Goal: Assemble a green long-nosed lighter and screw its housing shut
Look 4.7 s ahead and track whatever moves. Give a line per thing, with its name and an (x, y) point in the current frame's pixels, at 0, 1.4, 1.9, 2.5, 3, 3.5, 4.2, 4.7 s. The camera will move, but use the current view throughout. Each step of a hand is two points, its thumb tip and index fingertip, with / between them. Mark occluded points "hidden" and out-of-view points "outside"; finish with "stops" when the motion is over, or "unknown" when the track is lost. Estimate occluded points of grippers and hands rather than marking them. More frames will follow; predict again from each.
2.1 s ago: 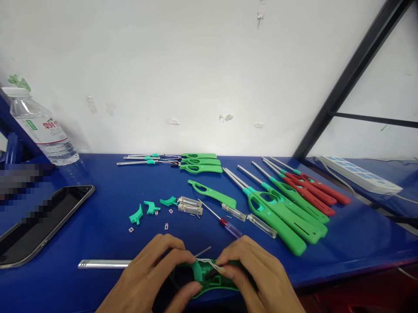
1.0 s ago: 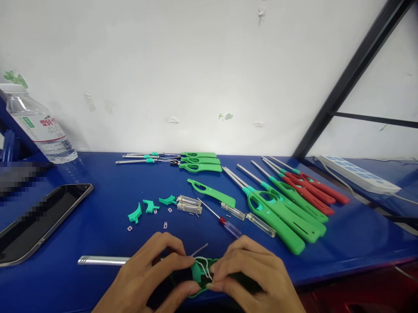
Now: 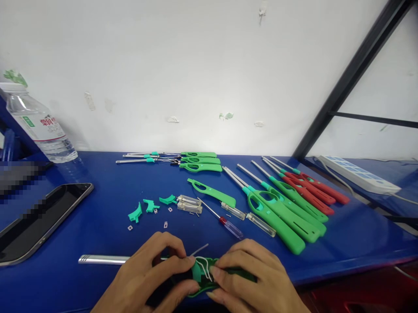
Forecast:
green long-nosed lighter body: (195, 273) (191, 265) stops
clear plastic fuel tank: (189, 207) (189, 207) (187, 211) (199, 189) (219, 183) (211, 194) (208, 195) (201, 195)
small metal clip: (166, 224) (166, 224) (166, 224) (165, 223) (182, 184) (182, 177) (191, 189) (186, 191)
left hand: (189, 275)/(195, 265) (194, 276)/(194, 246) unknown
right hand: (211, 290)/(213, 283) (205, 221)/(194, 216) (189, 207)/(193, 207) (201, 191)/(200, 192) (212, 184)/(208, 183) (202, 197)/(198, 195) (201, 198)/(195, 195) unknown

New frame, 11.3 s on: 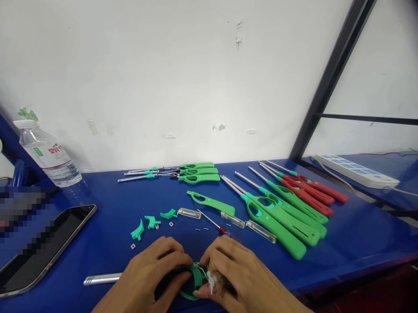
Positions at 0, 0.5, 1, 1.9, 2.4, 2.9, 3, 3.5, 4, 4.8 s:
clear plastic fuel tank: (217, 281) (219, 284) (219, 283) (219, 283) (220, 279) (222, 274) (225, 263) (225, 256) (223, 264) (226, 265)
left hand: (182, 265)/(194, 269) (183, 259)/(194, 270) (183, 261)/(192, 272) (179, 261)/(184, 270) (179, 260)/(187, 274) (169, 261)/(184, 272) (174, 261)/(187, 273) (181, 260)/(184, 269) (177, 258)/(183, 271) (191, 262)/(196, 269)
right hand: (202, 291)/(206, 283) (203, 288)/(207, 284) (206, 282)/(208, 286) (207, 281)/(209, 289) (205, 284)/(210, 285) (201, 287)/(219, 287) (205, 271)/(216, 276) (216, 256)/(221, 271) (218, 263)/(209, 272) unknown

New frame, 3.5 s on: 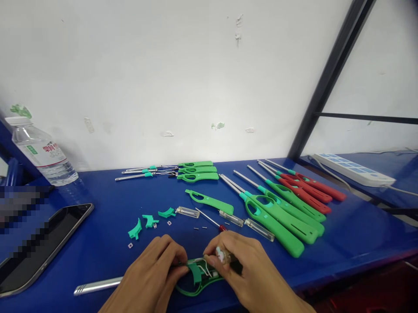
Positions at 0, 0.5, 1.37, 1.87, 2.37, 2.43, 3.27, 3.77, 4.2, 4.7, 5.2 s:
clear plastic fuel tank: (223, 255) (221, 263) (225, 264) (227, 265) (220, 263) (217, 260) (213, 255) (211, 259) stops
left hand: (179, 259)/(182, 268) (175, 257)/(181, 270) (189, 262)/(195, 268) (190, 260)/(203, 255) (188, 257)/(199, 253) (188, 257)/(198, 255) (191, 258)/(200, 257) (189, 260)/(199, 261) stops
right hand: (214, 255)/(219, 269) (216, 262)/(207, 271) unknown

